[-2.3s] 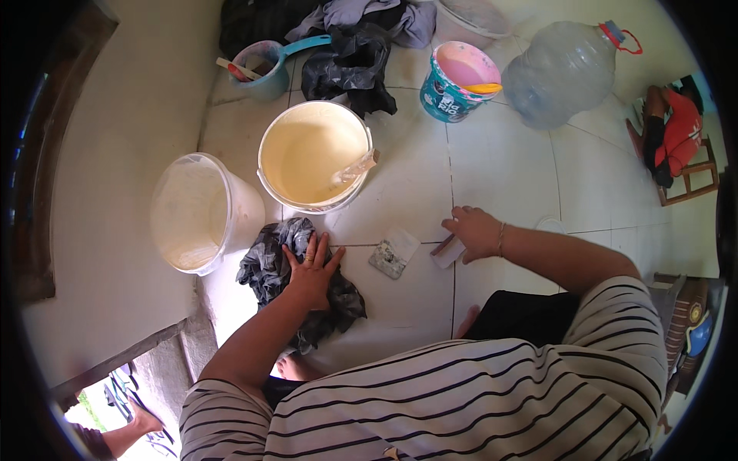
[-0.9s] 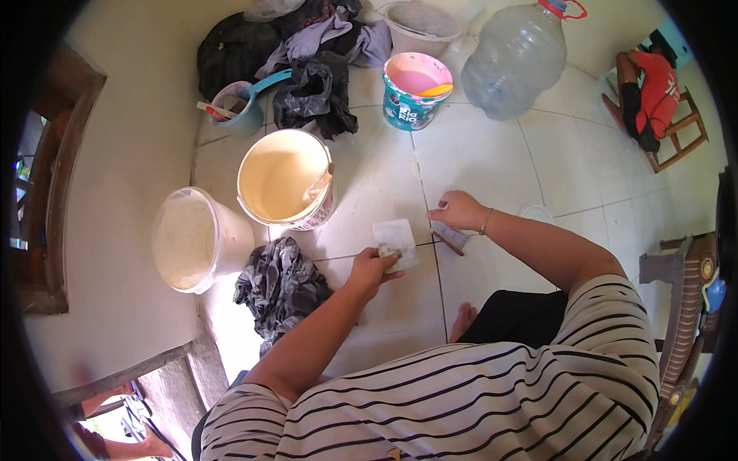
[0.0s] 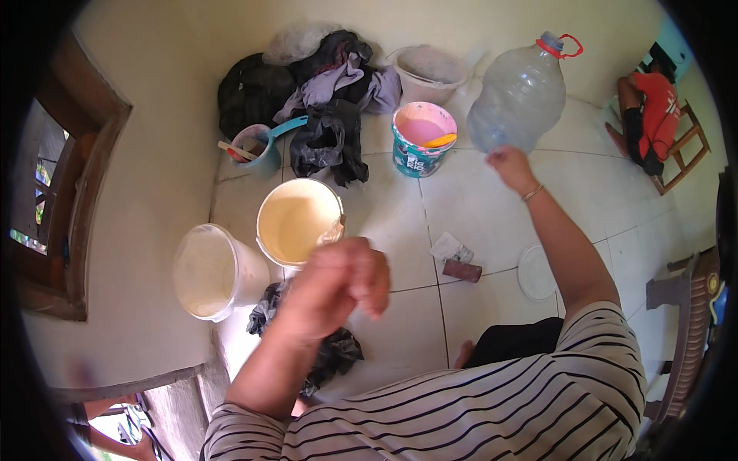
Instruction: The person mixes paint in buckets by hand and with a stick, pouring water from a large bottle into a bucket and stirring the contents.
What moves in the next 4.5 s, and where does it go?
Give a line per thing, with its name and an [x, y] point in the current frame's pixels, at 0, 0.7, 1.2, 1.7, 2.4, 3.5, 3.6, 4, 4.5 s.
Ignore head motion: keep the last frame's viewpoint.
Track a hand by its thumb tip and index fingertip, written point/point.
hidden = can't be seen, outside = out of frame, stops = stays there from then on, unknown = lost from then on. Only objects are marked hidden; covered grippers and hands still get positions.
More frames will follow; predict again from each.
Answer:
small clear plastic packet: [451, 250] [449, 246] [444, 243] [455, 232] [503, 224] [485, 238] [489, 232] [504, 242] hidden
left hand: [333, 259]/[366, 295] [88, 421]/outside [216, 302]/[326, 353] [349, 356]/[339, 317] [333, 374]/[335, 315] [345, 373]/[336, 311] [345, 373]/[336, 311] unknown
right hand: [483, 166]/[489, 167] [458, 260]/[466, 240] [449, 261]/[461, 237] [462, 236]/[465, 226] [507, 229]/[506, 219] [497, 253]/[493, 252] [499, 251]/[496, 250] [515, 247]/[514, 249] [523, 207]/[521, 209]

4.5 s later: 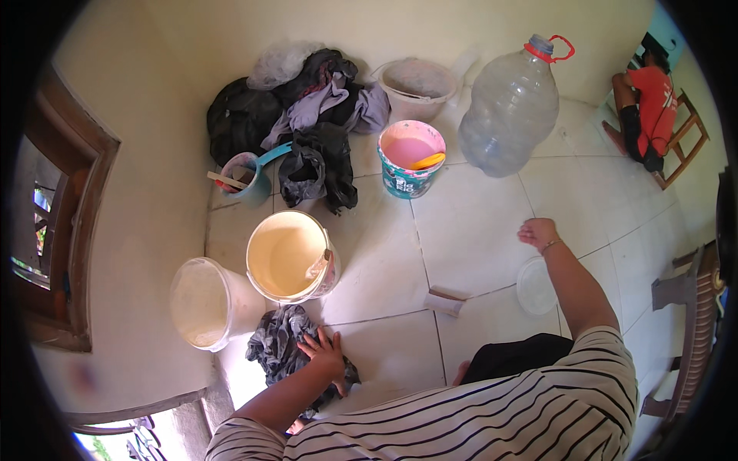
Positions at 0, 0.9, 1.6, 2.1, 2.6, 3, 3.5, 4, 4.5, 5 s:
round white bucket lid: [537, 286] [537, 286] [537, 286] [537, 286] [537, 286] [537, 286] [465, 225] [445, 229] [426, 207] [394, 142]
teal bucket of pink paint: [411, 159] [411, 159] [411, 159] [411, 159] [397, 156] [384, 160] stops
right hand: [525, 220]/[523, 223] [563, 282]/[571, 290] [502, 224]/[510, 219] [456, 143]/[460, 150] [423, 160]/[428, 149] [414, 171]/[423, 156] [474, 235]/[493, 199] [475, 215]/[475, 212] [469, 195]/[464, 194] [417, 149]/[421, 154]

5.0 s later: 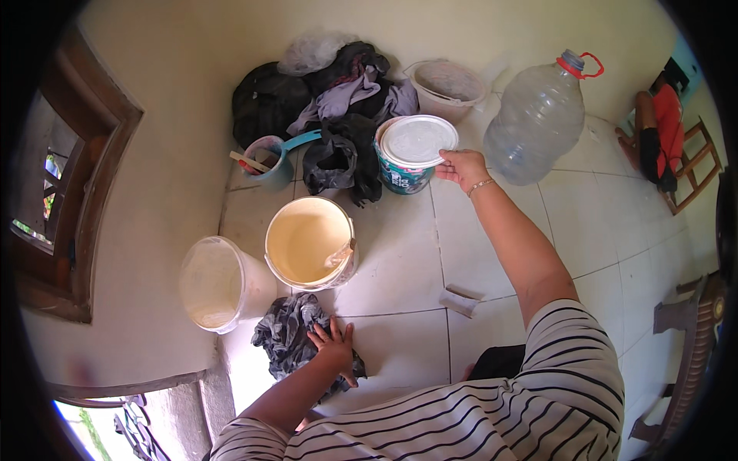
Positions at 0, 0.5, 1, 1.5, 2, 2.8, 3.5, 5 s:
large clear water bottle with red handle: [537, 120] [537, 120] [531, 122] [529, 120] [537, 152] [489, 252] [484, 227] [484, 235]
right hand: [439, 150]/[441, 155] [503, 125]/[513, 129] [554, 63]/[579, 78] [552, 57]/[569, 62] [577, 99]/[593, 97] [524, 236]/[544, 176] [548, 203]/[532, 198] [582, 193]/[568, 197]

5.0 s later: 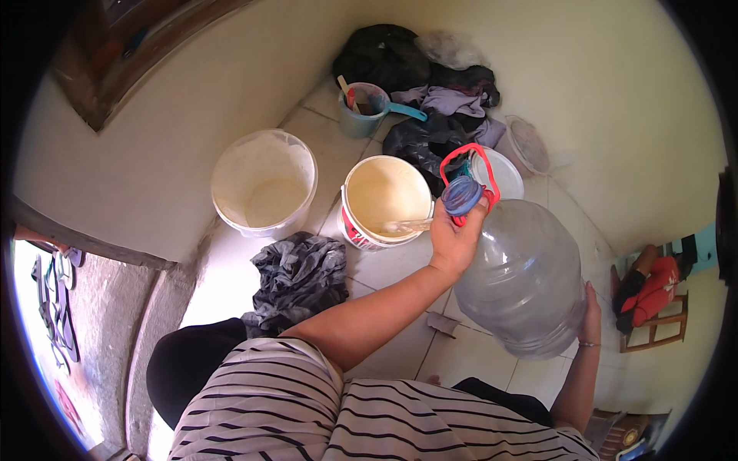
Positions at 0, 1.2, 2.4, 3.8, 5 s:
left hand: [485, 201]/[472, 190] [460, 190]/[452, 187] [458, 193]/[453, 190] [452, 198]/[453, 196] [451, 196]/[453, 195]
right hand: [593, 283]/[578, 282] [617, 274]/[609, 267] [621, 274]/[612, 269] [631, 277]/[618, 271] [630, 277]/[619, 273]

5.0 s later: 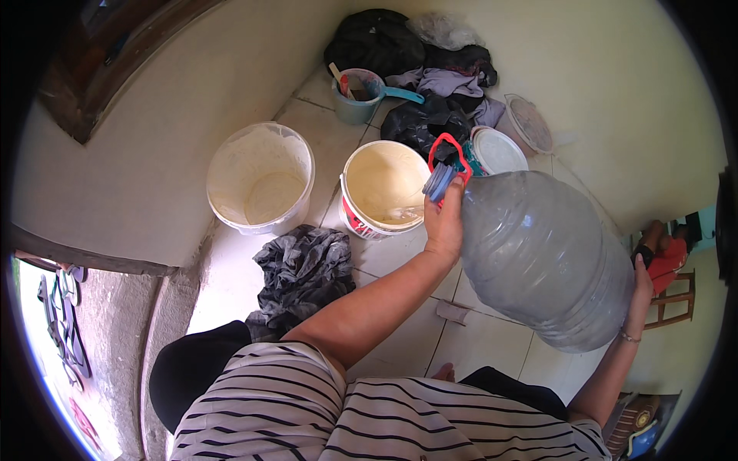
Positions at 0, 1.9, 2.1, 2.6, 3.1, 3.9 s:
large clear water bottle with red handle: [541, 256] [535, 262] [528, 259] [540, 266] [561, 264] [561, 217]
left hand: [455, 178]/[458, 177] [574, 210]/[553, 184] [579, 230]/[563, 200] [606, 262]/[606, 230] [601, 279]/[613, 244] [389, 345]/[399, 307]
right hand: [641, 256]/[630, 252] [567, 272]/[554, 266] [550, 264]/[539, 259] [535, 282]/[524, 282] [491, 318]/[483, 322] [516, 249]/[516, 254]

